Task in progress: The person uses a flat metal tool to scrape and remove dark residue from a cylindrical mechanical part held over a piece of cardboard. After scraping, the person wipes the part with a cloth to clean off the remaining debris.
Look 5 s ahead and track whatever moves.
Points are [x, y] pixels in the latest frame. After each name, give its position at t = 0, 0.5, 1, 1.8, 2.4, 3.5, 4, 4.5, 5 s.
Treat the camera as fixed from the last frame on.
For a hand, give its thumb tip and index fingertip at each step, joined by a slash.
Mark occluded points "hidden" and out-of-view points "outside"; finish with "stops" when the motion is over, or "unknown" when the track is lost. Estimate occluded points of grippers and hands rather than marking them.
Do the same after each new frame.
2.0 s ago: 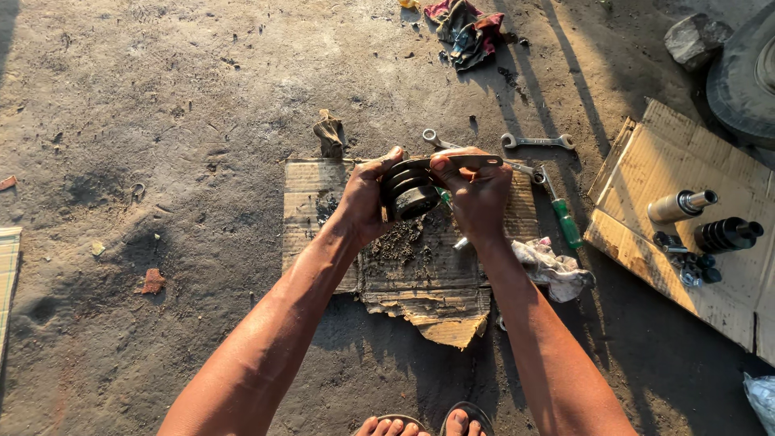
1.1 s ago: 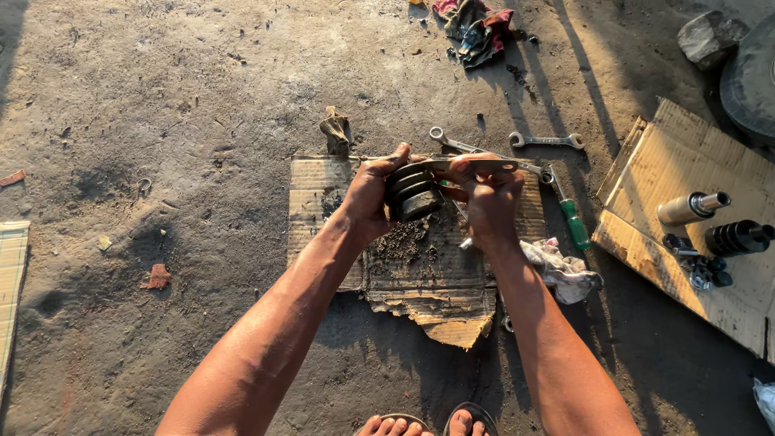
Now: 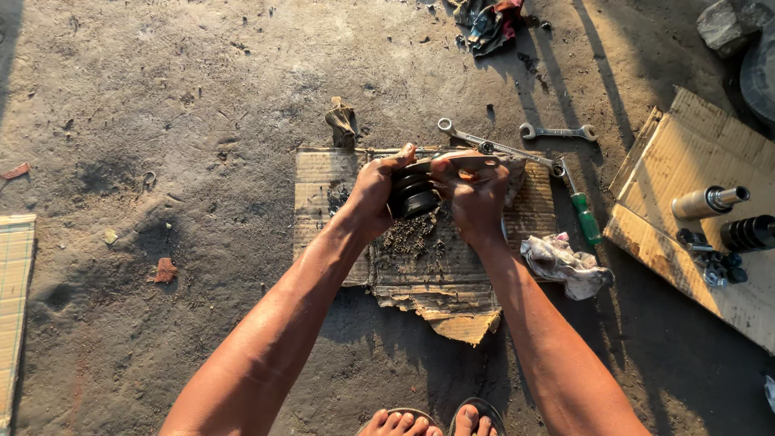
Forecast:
black ribbed cylindrical part: [413, 191] [398, 193] [406, 194] [398, 203] [399, 195] [400, 192] [404, 190] [401, 196] [404, 201]
flat metal scraper blade: [458, 162] [462, 160] [476, 168] [432, 177] [436, 167] [448, 171] [459, 166] [449, 162] [441, 167]
left hand: [407, 146]/[425, 159] [397, 146]/[412, 155] [403, 154]/[419, 162] [410, 164]/[418, 172] [410, 152]/[418, 161] [404, 158]/[400, 161] [393, 155]/[407, 163] [398, 158]/[409, 168] [403, 165]/[410, 176]
right hand: [438, 168]/[437, 162] [448, 157]/[441, 163] [443, 168]/[444, 166] [409, 187]/[407, 184] [415, 177]/[417, 173] [426, 178]/[427, 176] [436, 170]/[436, 167] [429, 173]/[425, 170] [417, 176]/[421, 171]

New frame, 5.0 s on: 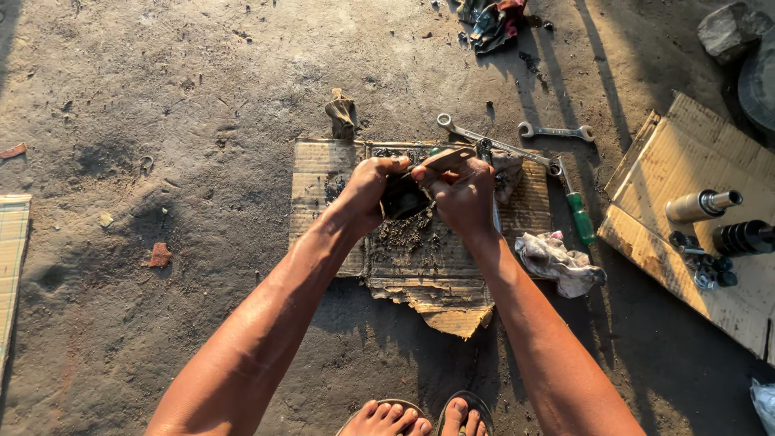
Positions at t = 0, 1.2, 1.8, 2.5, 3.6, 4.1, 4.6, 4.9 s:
black ribbed cylindrical part: [403, 195] [403, 188] [382, 187] [386, 190] [392, 182] [391, 186] [404, 185] [399, 176]
flat metal scraper blade: [441, 161] [461, 156] [457, 155] [439, 159] [443, 160] [442, 155] [459, 159] [447, 159]
left hand: [403, 158]/[410, 170] [403, 147]/[418, 159] [387, 155]/[393, 156] [384, 162]/[389, 162] [381, 149]/[374, 157] [374, 151]/[373, 161] [418, 167]/[410, 149] [411, 150]/[402, 155]
right hand: [417, 169]/[421, 164] [439, 164]/[439, 159] [445, 163]/[441, 163] [426, 163]/[426, 178] [428, 156]/[425, 173] [429, 154]/[427, 168] [435, 166]/[436, 180] [424, 168]/[421, 179]

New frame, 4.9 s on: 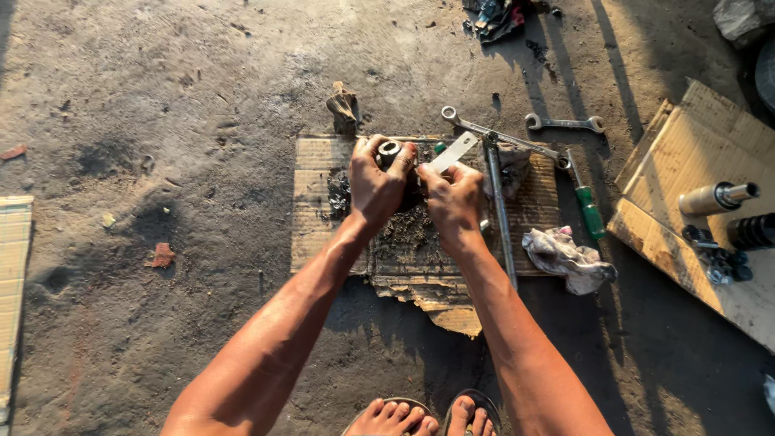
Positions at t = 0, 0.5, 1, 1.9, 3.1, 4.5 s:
black ribbed cylindrical part: [400, 173] [390, 172] [390, 173] [401, 181] [395, 173] [394, 191]
flat metal scraper blade: [448, 156] [441, 152] [440, 151] [454, 151] [445, 153] [453, 172]
left hand: [411, 147]/[402, 152] [395, 139]/[388, 151] [393, 139]/[390, 153] [410, 147]/[403, 158] [406, 134]/[390, 152] [398, 147]/[415, 161]

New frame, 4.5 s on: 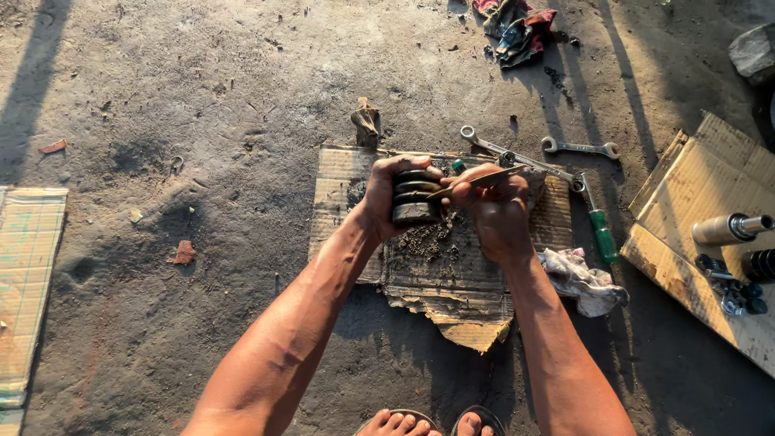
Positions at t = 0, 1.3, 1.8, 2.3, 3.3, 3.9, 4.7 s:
black ribbed cylindrical part: [415, 197] [414, 204] [405, 187] [387, 216] [388, 206] [394, 194] [392, 199]
flat metal scraper blade: [476, 182] [442, 178] [489, 178] [420, 211] [411, 217] [402, 223] [406, 215]
left hand: [423, 155]/[437, 170] [423, 169]/[435, 175] [420, 164]/[407, 165] [400, 195]/[391, 195] [382, 180]/[372, 179] [380, 171]/[383, 173] [376, 173]/[381, 179]
right hand: [454, 186]/[459, 187] [420, 195]/[427, 191] [470, 178]/[472, 172] [428, 209]/[432, 205] [408, 218]/[407, 205] [406, 225]/[398, 213] [416, 205]/[413, 198]

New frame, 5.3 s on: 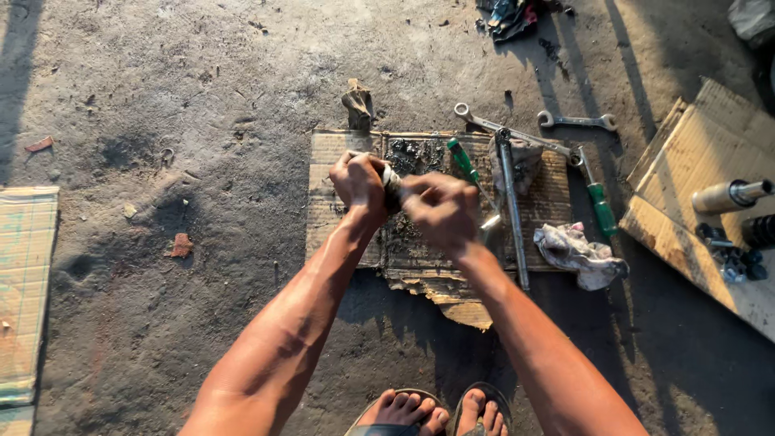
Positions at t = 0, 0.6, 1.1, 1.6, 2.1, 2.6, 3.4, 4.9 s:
black ribbed cylindrical part: [389, 188] [397, 178] [397, 179] [389, 170] [389, 170] [394, 169] [388, 168] [390, 182]
flat metal scraper blade: [406, 194] [425, 177] [428, 180] [423, 178] [419, 175] [439, 167] [407, 180] [426, 175]
left hand: [372, 161]/[375, 164] [386, 150]/[388, 150] [417, 168]/[407, 161] [405, 154]/[387, 151] [405, 156]/[386, 151] [404, 149]/[391, 146] [391, 161]/[389, 137] [387, 146]/[388, 154]
right hand: [412, 189]/[406, 181] [427, 181]/[428, 166] [432, 188]/[433, 172] [427, 182]/[428, 171] [429, 174]/[425, 170] [440, 172]/[444, 161] [407, 194]/[408, 185] [429, 171]/[429, 167]

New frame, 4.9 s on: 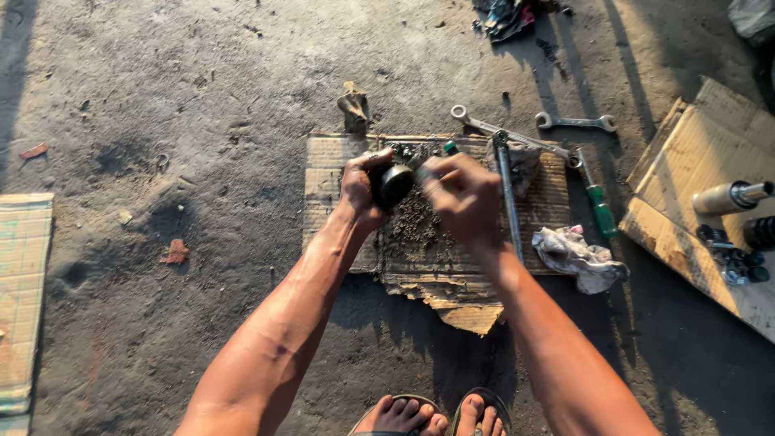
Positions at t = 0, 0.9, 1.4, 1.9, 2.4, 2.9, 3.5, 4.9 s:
black ribbed cylindrical part: [390, 182] [390, 169] [386, 171] [398, 192] [402, 206] [408, 201] [408, 195] [409, 195]
left hand: [386, 146]/[388, 154] [386, 149]/[395, 137] [398, 149]/[393, 152] [404, 154]/[404, 166] [428, 170]/[430, 186] [425, 164]/[425, 177] [414, 148]/[425, 174] [419, 161]/[425, 169]
right hand: [427, 172]/[427, 168] [422, 183]/[427, 172] [445, 177]/[445, 168] [424, 194]/[425, 179] [417, 205]/[411, 194] [422, 202]/[413, 196] [438, 193]/[435, 183] [439, 191]/[434, 183]

